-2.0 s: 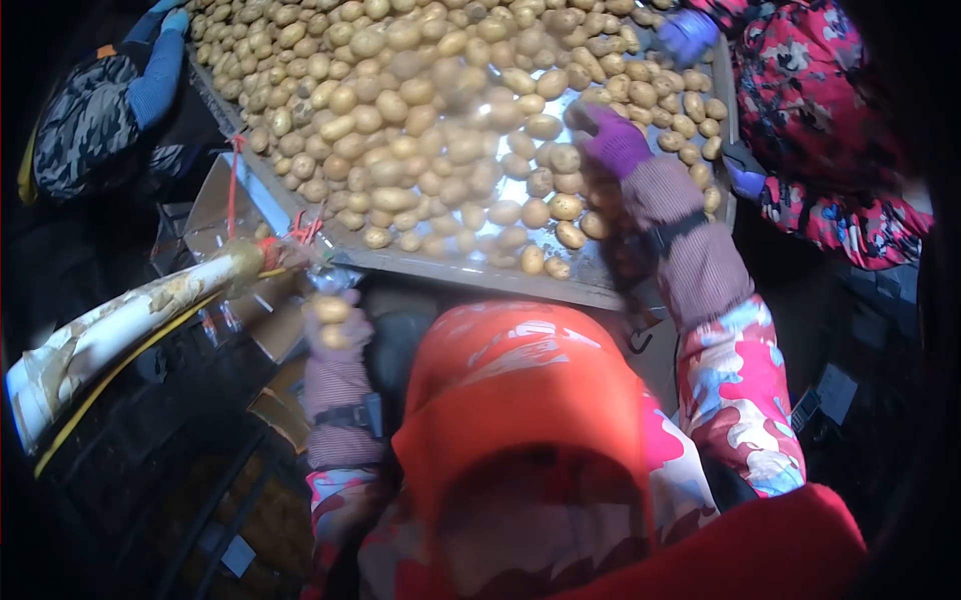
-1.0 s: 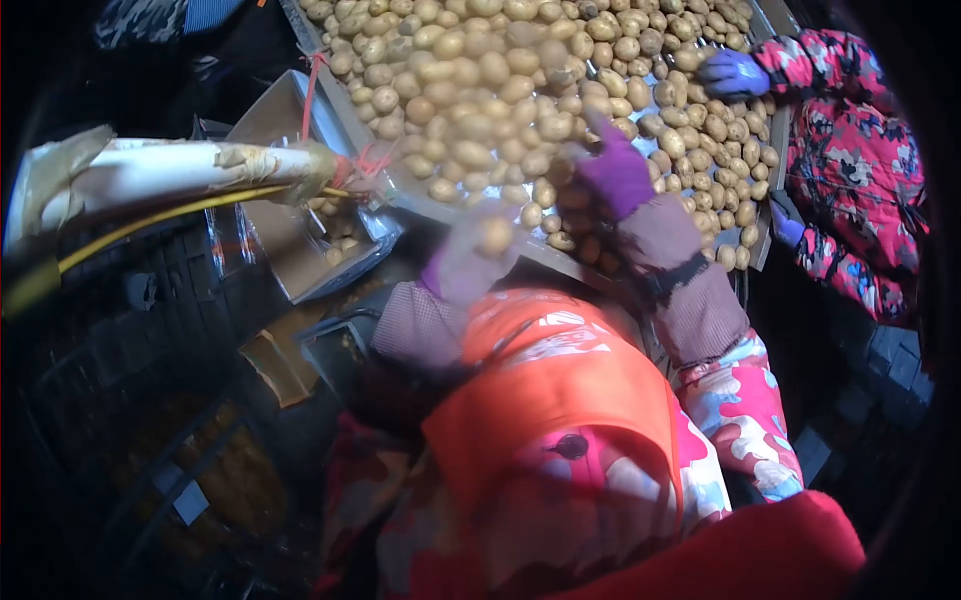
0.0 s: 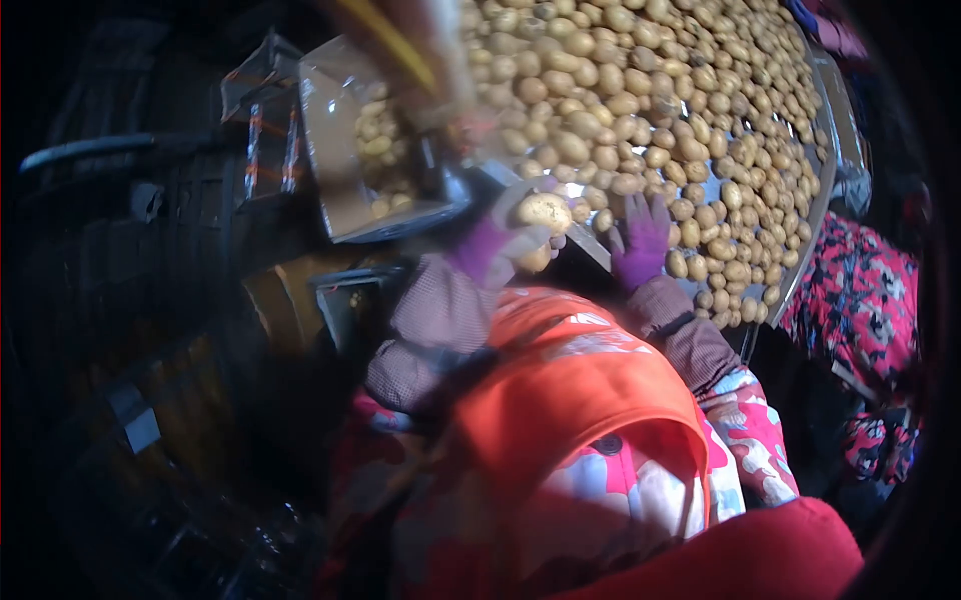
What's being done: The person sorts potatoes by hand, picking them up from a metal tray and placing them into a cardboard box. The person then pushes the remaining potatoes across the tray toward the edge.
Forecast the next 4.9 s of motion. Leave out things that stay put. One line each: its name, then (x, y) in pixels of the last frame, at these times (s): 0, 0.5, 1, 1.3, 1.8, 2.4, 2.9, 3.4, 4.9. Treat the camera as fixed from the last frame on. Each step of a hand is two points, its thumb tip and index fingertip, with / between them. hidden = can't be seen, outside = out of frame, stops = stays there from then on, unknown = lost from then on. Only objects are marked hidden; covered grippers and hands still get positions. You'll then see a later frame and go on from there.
round tan potato: (533, 256) (269, 345) hidden hidden hidden hidden hidden hidden hidden
large pale potato: (544, 213) (249, 324) hidden hidden hidden hidden hidden hidden hidden
left hand: (540, 231)/(549, 183) (236, 333)/(248, 308) (511, 233)/(524, 235) (630, 231)/(625, 236) (622, 206)/(614, 223) (623, 205)/(616, 224) (623, 208)/(621, 231) (617, 204)/(613, 223) (625, 208)/(623, 228)
right hand: (615, 231)/(628, 195) (616, 228)/(622, 189) (630, 243)/(642, 210) (671, 297)/(687, 277) (765, 262)/(779, 256) (707, 283)/(716, 272) (747, 215)/(764, 203) (765, 301)/(779, 293) (748, 295)/(756, 283)

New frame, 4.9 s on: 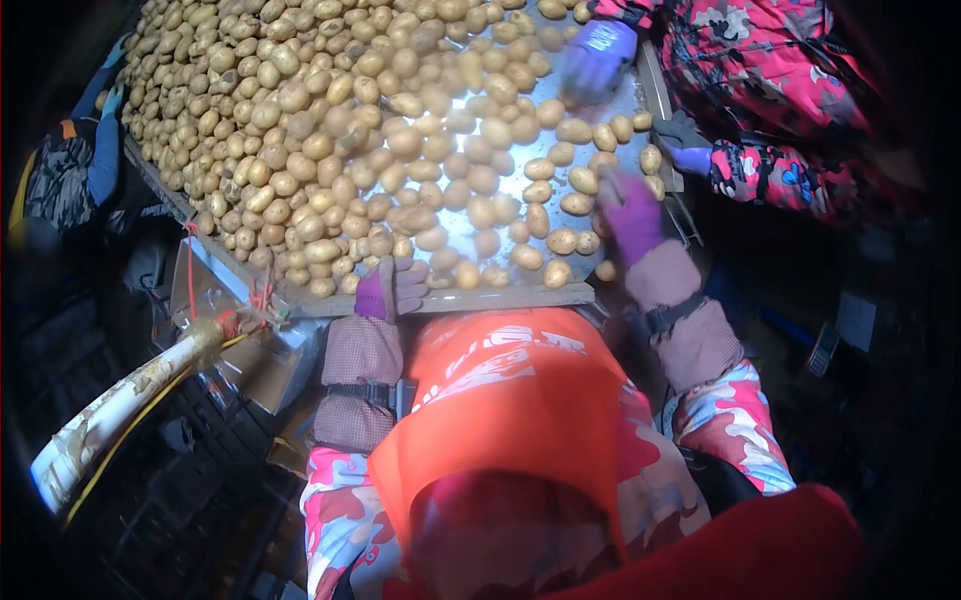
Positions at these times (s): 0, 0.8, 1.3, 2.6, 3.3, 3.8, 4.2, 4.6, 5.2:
oval yellow potato: hidden hidden hidden (474, 283) (309, 366) hidden hidden hidden hidden
small yellow potato: hidden hidden hidden hidden hidden (397, 231) (342, 339) hidden hidden
round yellow potato: hidden hidden hidden hidden hidden hidden (545, 202) (546, 199) (457, 266)
left hand: (391, 254)/(411, 265) (388, 251)/(411, 263) (388, 253)/(412, 260) (489, 280)/(488, 251) (297, 343)/(308, 343) (331, 328)/(351, 316) (331, 319)/(351, 305) (260, 347)/(273, 329) (467, 280)/(470, 250)
right hand: (595, 201)/(595, 179) (537, 276)/(533, 246) (561, 256)/(556, 226) (507, 222)/(499, 196) (521, 253)/(519, 234) (412, 239)/(407, 215) (492, 303)/(487, 283) (563, 221)/(560, 195) (477, 277)/(469, 225)

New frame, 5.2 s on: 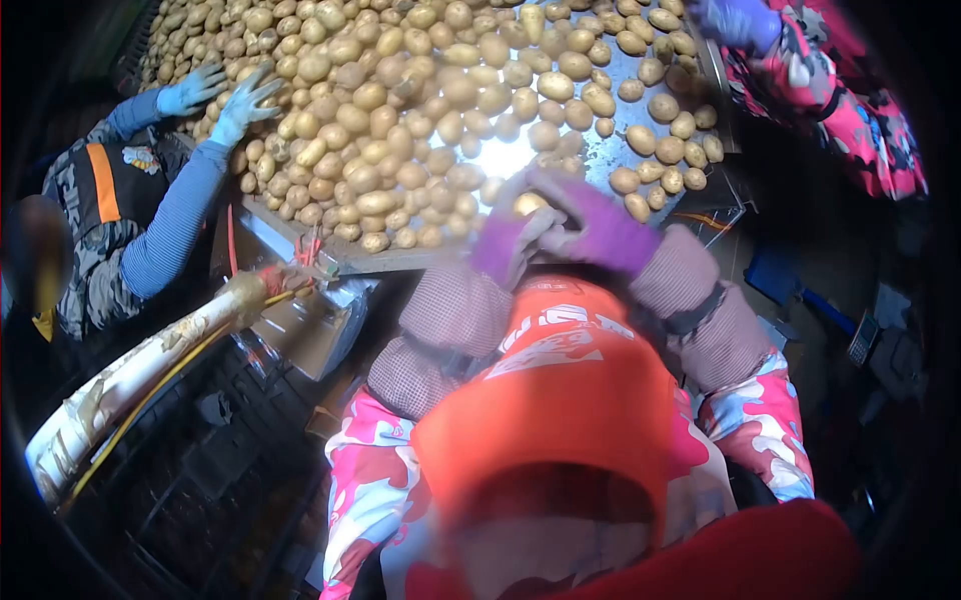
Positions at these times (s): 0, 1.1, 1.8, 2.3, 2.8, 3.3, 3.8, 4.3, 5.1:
round yellow potato: (530, 206) (439, 245) (482, 212) (389, 334) hidden hidden hidden hidden hidden
oval tan potato: hidden hidden hidden hidden hidden hidden (643, 143) (506, 232) (463, 253)
left hand: (540, 221)/(541, 192) (424, 222)/(448, 209) (520, 203)/(504, 185) (374, 330)/(382, 316) (293, 414)/(297, 403) (459, 215)/(475, 216) (458, 210)/(483, 213) (512, 204)/(521, 198) (457, 208)/(487, 197)
right hand: (551, 218)/(541, 165) (604, 198)/(606, 172) (631, 206)/(625, 182) (508, 206)/(500, 162) (515, 208)/(509, 169) (645, 214)/(654, 192) (632, 146)/(640, 127) (585, 115)/(584, 107) (526, 123)/(527, 113)

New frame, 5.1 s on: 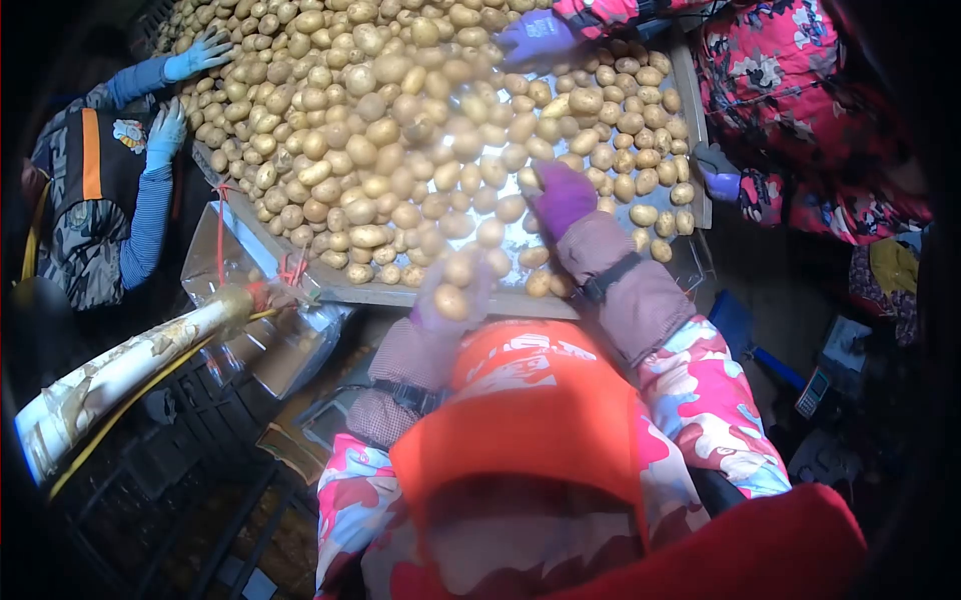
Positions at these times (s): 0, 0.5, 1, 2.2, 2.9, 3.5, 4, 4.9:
oval tan potato: (451, 301) (390, 336) hidden hidden hidden hidden hidden hidden
small tan potato: (458, 268) (379, 308) hidden hidden hidden hidden hidden hidden
small yellow potato: (530, 181) (408, 313) hidden hidden hidden hidden hidden hidden
pale yellow potato: hidden hidden (541, 150) (249, 419) hidden hidden hidden hidden
left hand: (452, 259)/(479, 251) (400, 302)/(410, 284) (345, 327)/(358, 323) (236, 416)/(245, 405) (471, 306)/(484, 306) (625, 262)/(640, 218) (594, 245)/(612, 219) (509, 279)/(522, 245)
right hand: (529, 187)/(530, 176) (556, 107)/(559, 96) (535, 163)/(546, 143) (445, 304)/(425, 289) (536, 304)/(543, 273) (581, 465)/(590, 459) (635, 363)/(640, 354) (665, 222)/(671, 209)

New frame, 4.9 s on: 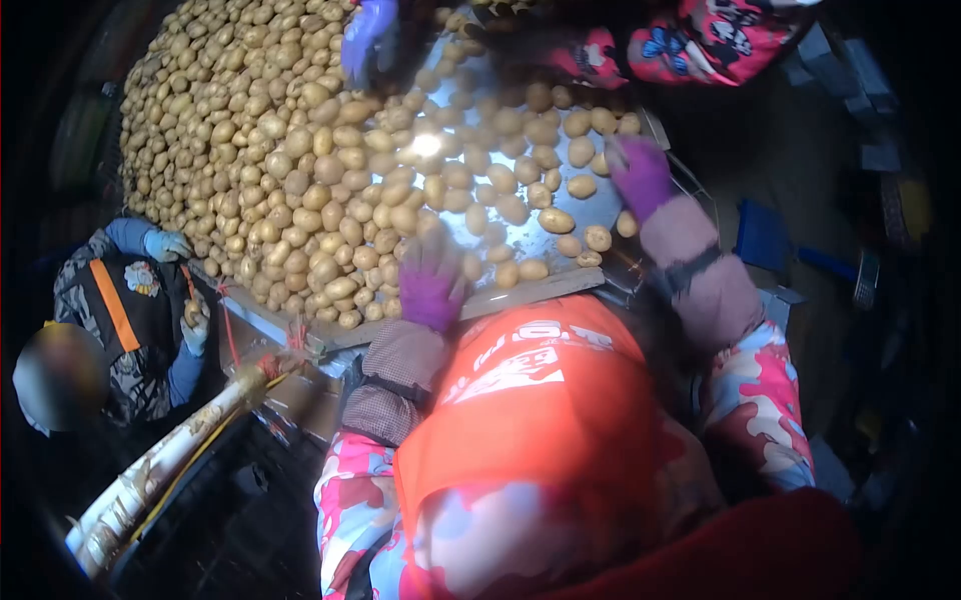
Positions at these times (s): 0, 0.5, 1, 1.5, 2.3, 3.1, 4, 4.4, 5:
small tan potato: hidden hidden hidden (439, 287) (211, 441) hidden hidden hidden hidden
left hand: (462, 281)/(459, 246) (443, 233)/(448, 212) (462, 254)/(457, 233) (457, 275)/(442, 255) (244, 442)/(244, 434) (389, 291)/(406, 284) (388, 282)/(408, 283) stops
right hand: (606, 161)/(608, 144) (577, 171)/(574, 138) (538, 147)/(522, 122) (503, 223)/(496, 204) (438, 299)/(420, 281) (608, 224)/(611, 197) (529, 125)/(525, 90) (564, 195)/(552, 172) (547, 179)/(535, 145)

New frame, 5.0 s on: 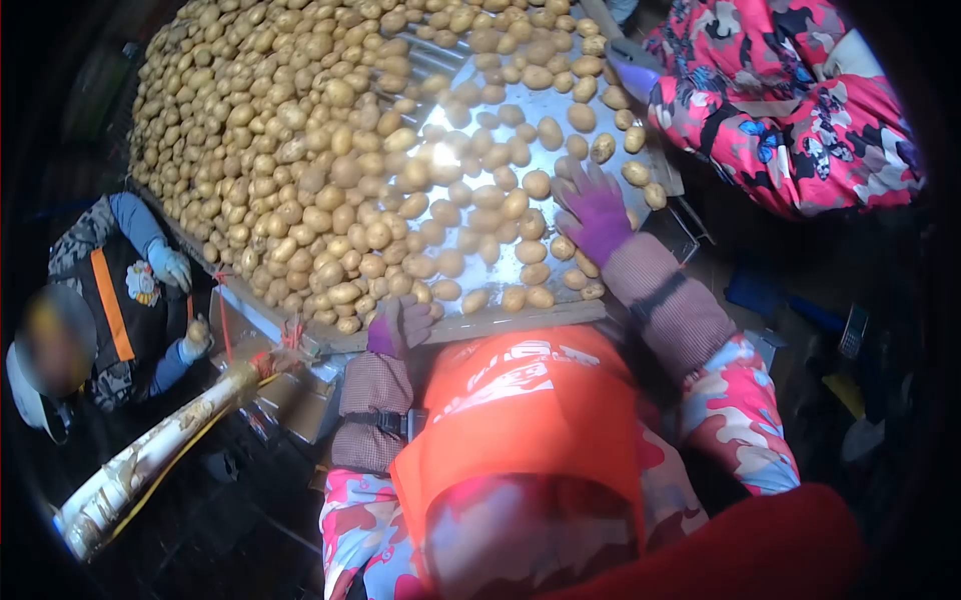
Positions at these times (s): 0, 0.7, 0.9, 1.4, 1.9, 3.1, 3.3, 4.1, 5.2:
dark-blemished potato: (602, 147) (602, 147) (602, 147) (562, 186) (345, 392) hidden hidden hidden hidden
left hand: (392, 295)/(413, 298) (393, 294)/(413, 299) (392, 295)/(412, 299) (416, 302)/(438, 301) (451, 326)/(434, 283) (265, 483)/(263, 473) (275, 460)/(276, 448) (413, 297)/(431, 295) (404, 324)/(422, 300)
right hand: (566, 216)/(559, 181) (555, 197)/(550, 174) (583, 180)/(573, 143) (571, 195)/(572, 161) (528, 229)/(541, 202) (444, 313)/(435, 282) (449, 312)/(436, 282) (635, 210)/(646, 180) (468, 246)/(459, 220)

